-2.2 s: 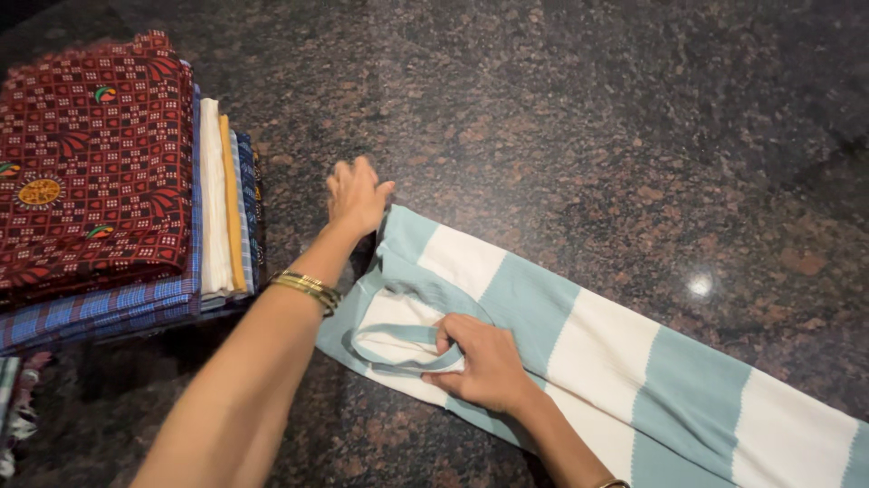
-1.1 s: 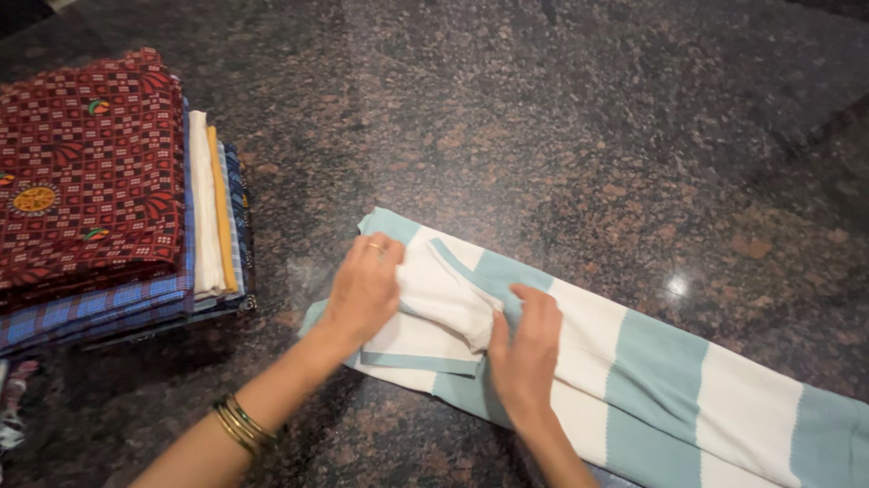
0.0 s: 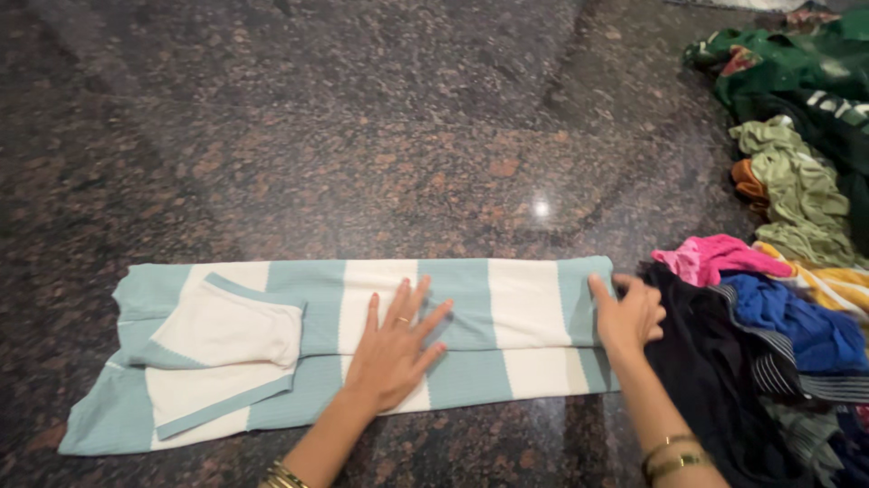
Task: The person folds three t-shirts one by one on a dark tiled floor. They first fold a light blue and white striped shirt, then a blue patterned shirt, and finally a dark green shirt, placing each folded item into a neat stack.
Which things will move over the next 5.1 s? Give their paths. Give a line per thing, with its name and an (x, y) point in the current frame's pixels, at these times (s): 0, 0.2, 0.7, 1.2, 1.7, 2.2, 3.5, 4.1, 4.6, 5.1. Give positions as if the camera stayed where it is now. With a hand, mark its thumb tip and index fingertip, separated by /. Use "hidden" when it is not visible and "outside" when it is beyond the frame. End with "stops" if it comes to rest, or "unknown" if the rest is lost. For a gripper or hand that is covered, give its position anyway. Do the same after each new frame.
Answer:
light blue and white striped t-shirt: (367, 346) (364, 341) (367, 340) (370, 335) (376, 339) (411, 332) (347, 330) (354, 332) (397, 232) (407, 339)
left hand: (438, 345)/(442, 305) (410, 322)/(400, 300) (420, 354)/(424, 337) (457, 322)/(462, 281) (460, 333)/(465, 289) (270, 274)/(291, 273) (241, 351)/(239, 305) (317, 351)/(304, 318) (242, 215)/(350, 204) (362, 360)/(342, 349)
right hand: (590, 283)/(619, 281) (588, 272)/(607, 273) (437, 327)/(443, 286) (499, 334)/(498, 285) (594, 311)/(598, 308) (521, 278)/(518, 267) (371, 331)/(377, 284) (421, 312)/(414, 274) (446, 354)/(378, 323) (472, 360)/(493, 340)

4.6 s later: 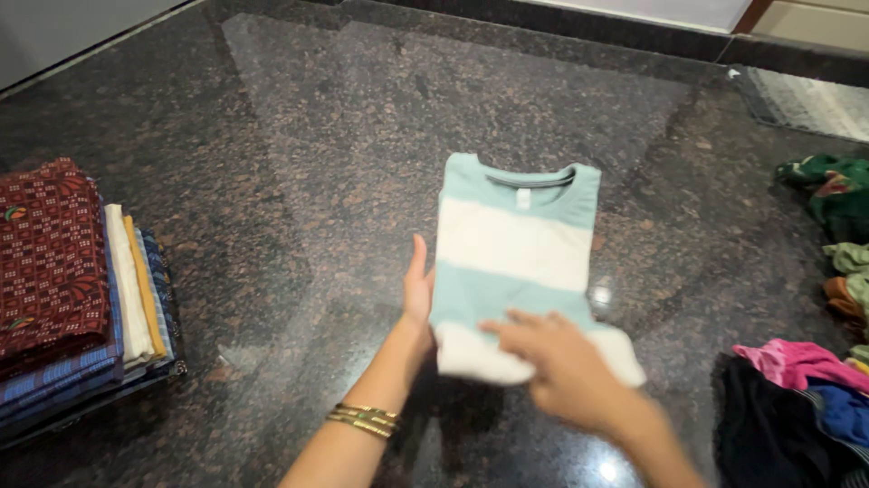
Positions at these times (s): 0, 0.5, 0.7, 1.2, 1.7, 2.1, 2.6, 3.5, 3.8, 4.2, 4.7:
light blue and white striped t-shirt: (516, 271) (491, 372) (499, 388) (522, 425) outside hidden hidden hidden hidden hidden hidden
left hand: (413, 235)/(482, 243) (453, 375)/(433, 363) (463, 391)/(438, 366) (483, 392)/(477, 387) (767, 471)/(773, 434) outside outside outside outside outside outside
right hand: (543, 377)/(494, 338) (545, 401)/(566, 388) (537, 457)/(549, 446) (551, 430)/(544, 425) outside/(856, 487) unknown

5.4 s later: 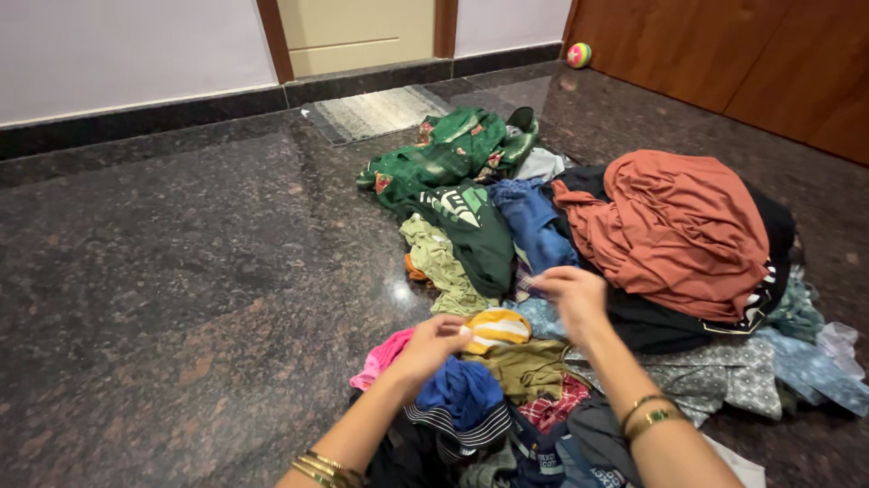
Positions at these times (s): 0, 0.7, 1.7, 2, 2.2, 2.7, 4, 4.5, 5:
blue patterned t-shirt: (534, 224) (374, 282) outside outside hidden outside outside outside outside
left hand: (470, 332)/(466, 324) (330, 312)/(357, 260) unknown
right hand: (539, 283)/(540, 276) (451, 313)/(494, 248) outside unknown

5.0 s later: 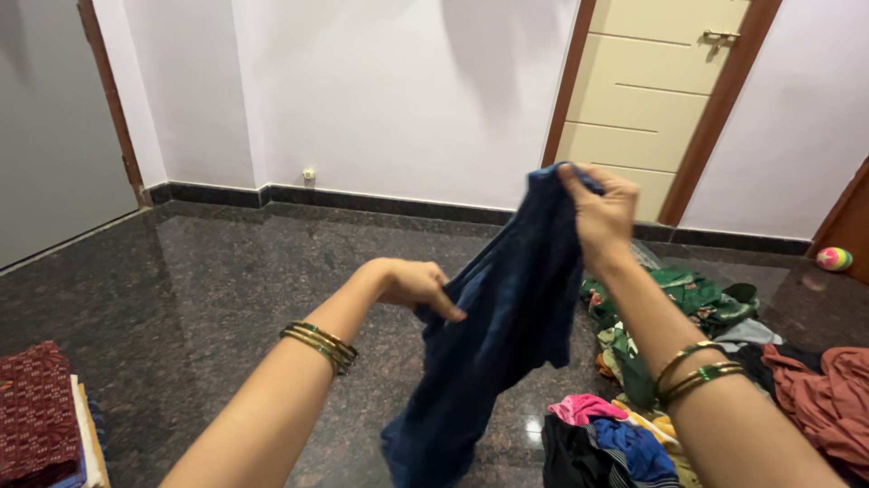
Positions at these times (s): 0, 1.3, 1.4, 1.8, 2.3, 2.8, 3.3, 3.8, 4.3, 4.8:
blue patterned t-shirt: (496, 319) (462, 286) (476, 281) (463, 300) (454, 270) (452, 294) (471, 269) (401, 277) (366, 333) (402, 345)
left hand: (460, 312)/(457, 304) (381, 176)/(378, 160) (363, 173)/(356, 154) (307, 161)/(331, 150) (292, 151)/(301, 146) (323, 166)/(331, 153) (342, 177)/(347, 184) (261, 261)/(233, 252) (315, 403)/(310, 373) (311, 380)/(319, 372)
right hand: (556, 167)/(553, 170) (603, 203)/(611, 189) (640, 156)/(653, 153) (621, 178)/(626, 169) (630, 192)/(622, 176) (619, 193)/(585, 211) (636, 152)/(606, 159) (418, 230)/(453, 190) (399, 413)/(399, 393) (488, 404)/(488, 388)

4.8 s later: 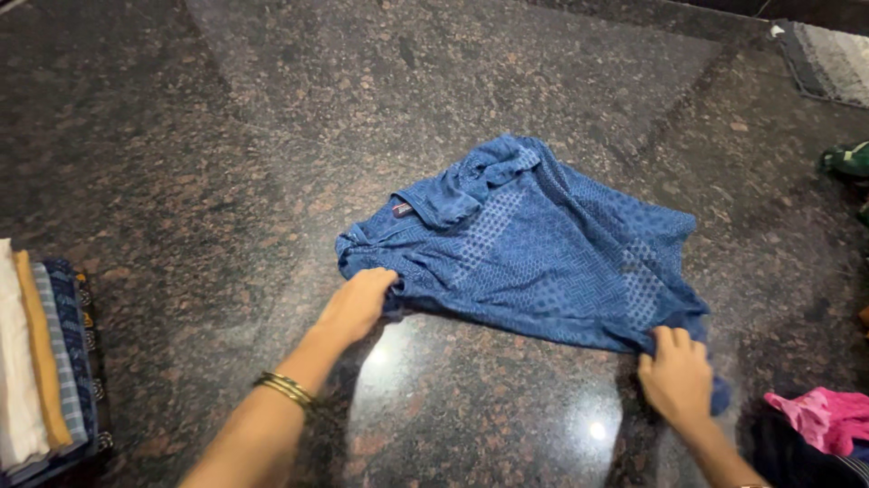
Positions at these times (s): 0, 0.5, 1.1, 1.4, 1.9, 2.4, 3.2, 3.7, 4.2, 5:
blue patterned t-shirt: (530, 251) (508, 307) (508, 46) (417, 214) (428, 275) (422, 330) (404, 319) (410, 327) (404, 323) (399, 318)
left hand: (379, 288)/(392, 274) (283, 398)/(284, 365) outside (199, 283)/(176, 205) (248, 421)/(302, 377) outside/(231, 487) (448, 309)/(438, 229) (450, 319)/(440, 228) (448, 317)/(456, 248) (493, 444)/(542, 414)
right hand: (651, 359)/(656, 336) (689, 429)/(656, 386) outside (692, 265)/(669, 245) (643, 398)/(631, 370) (669, 454)/(661, 444) (563, 210)/(587, 207) (636, 206)/(648, 199) (572, 271)/(587, 284) (652, 388)/(660, 399)

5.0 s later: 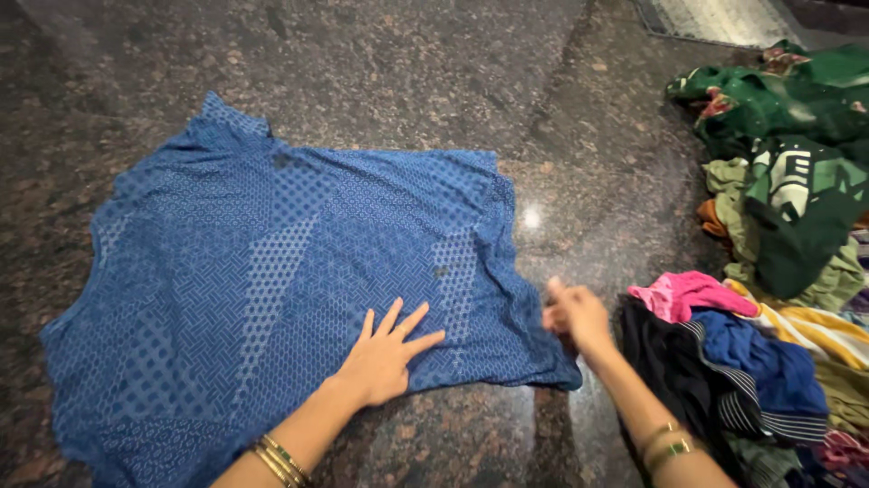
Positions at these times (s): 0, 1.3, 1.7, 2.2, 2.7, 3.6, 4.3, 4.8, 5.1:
blue patterned t-shirt: (306, 278) (331, 305) (329, 307) (332, 305) (332, 252) (344, 264) (347, 287) stops
left hand: (401, 368)/(442, 333) outside/(192, 464) outside/(182, 485) outside/(191, 448) (83, 292)/(104, 292) (131, 372)/(126, 366) (124, 400)/(99, 386) (119, 401)/(95, 384) (119, 401)/(89, 379)
right hand: (543, 297)/(553, 306) (529, 376)/(541, 331) (470, 381)/(483, 333) (541, 370)/(519, 348) (550, 257)/(538, 241) (552, 290)/(553, 288) (568, 335)/(570, 334) (566, 340)/(579, 341) (568, 323)/(587, 324)

